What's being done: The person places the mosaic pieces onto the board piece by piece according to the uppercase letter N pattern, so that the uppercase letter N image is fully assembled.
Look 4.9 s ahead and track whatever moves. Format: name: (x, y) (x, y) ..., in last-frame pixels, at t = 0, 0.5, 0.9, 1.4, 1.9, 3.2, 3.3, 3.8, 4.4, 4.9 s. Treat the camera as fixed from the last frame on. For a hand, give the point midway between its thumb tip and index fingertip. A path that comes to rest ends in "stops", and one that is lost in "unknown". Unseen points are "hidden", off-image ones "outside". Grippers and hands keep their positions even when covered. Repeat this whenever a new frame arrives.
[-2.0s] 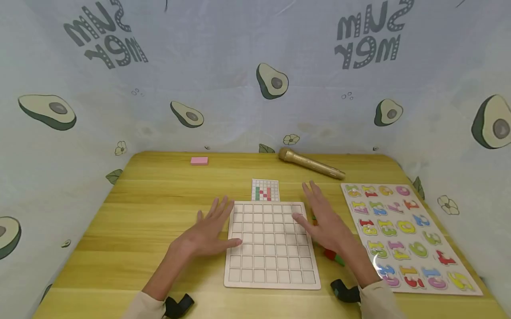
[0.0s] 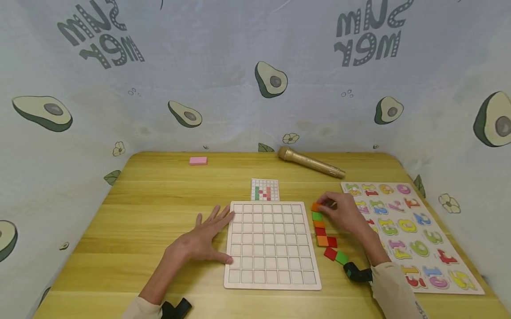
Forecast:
orange square tile: (316, 206) (307, 207) (293, 213) (281, 221) (279, 226) stops
right hand: (327, 208) (319, 206) (305, 212) (293, 221) (289, 225) (306, 217) (314, 218) (328, 230) (328, 225) (328, 222)

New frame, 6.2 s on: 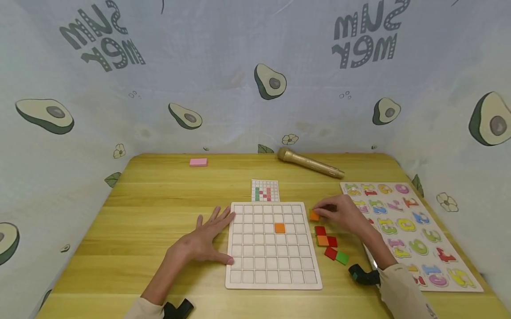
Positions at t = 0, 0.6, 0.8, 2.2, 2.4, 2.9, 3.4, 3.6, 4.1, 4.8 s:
orange square tile: (314, 215) (287, 228) (286, 232) (281, 239) stops
right hand: (323, 214) (298, 226) (294, 230) (296, 234) (310, 229) (331, 236) (335, 240) stops

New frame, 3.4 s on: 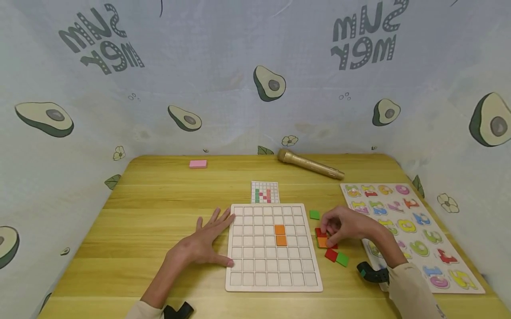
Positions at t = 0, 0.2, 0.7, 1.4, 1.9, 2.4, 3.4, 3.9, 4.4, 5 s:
orange square tile: (323, 242) (323, 242) (322, 242) (321, 240) (317, 235) (315, 230) (305, 232) (285, 245) (282, 250) (283, 253)
red square tile: (319, 232) (319, 232) (319, 232) (318, 232) (315, 226) (312, 213) stops
right hand: (335, 242) (336, 242) (336, 244) (333, 242) (329, 238) (327, 234) (317, 232) (298, 245) (294, 252) (293, 256)

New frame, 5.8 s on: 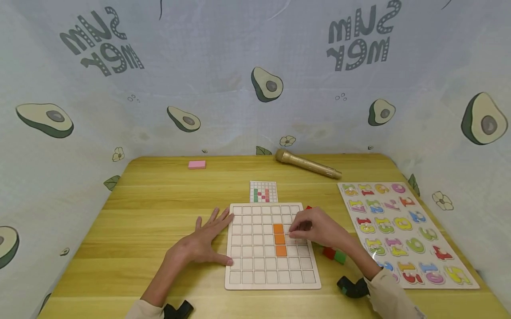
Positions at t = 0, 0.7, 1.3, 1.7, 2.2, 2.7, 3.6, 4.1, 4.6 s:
red square tile: (309, 208) (309, 210) (310, 210) (310, 210) (311, 211) (307, 214) (297, 227) (293, 232) (288, 240)
right hand: (300, 237) (320, 212) (321, 213) (322, 213) (322, 211) (319, 214) (308, 225) (303, 232) (298, 239)

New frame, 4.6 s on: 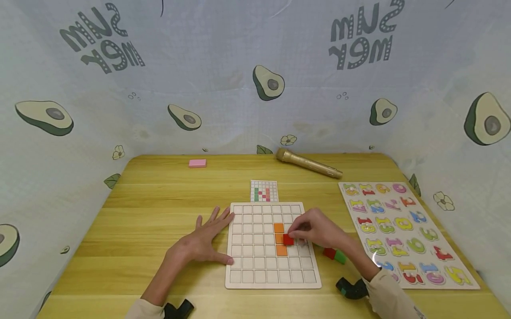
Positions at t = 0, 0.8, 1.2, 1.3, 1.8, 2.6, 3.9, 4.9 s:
red square tile: (288, 239) (284, 255) (284, 258) (284, 259) stops
right hand: (298, 239) (294, 254) (293, 257) (293, 258) (291, 262) (291, 263) (340, 238) (340, 241)

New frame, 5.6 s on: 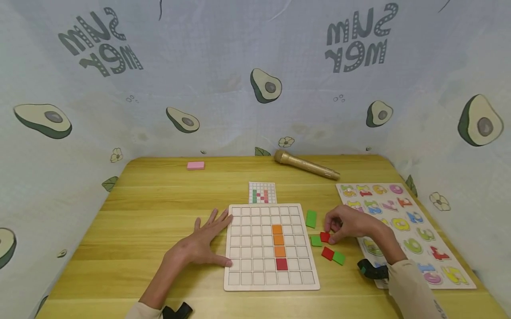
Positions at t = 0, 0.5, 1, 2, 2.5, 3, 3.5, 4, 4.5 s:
red square tile: (325, 237) (324, 235) (325, 229) (297, 232) (281, 241) (273, 249) (270, 251) stops
right hand: (337, 240) (338, 236) (338, 227) (310, 231) (293, 239) (284, 246) (282, 246) (283, 255) (282, 255)

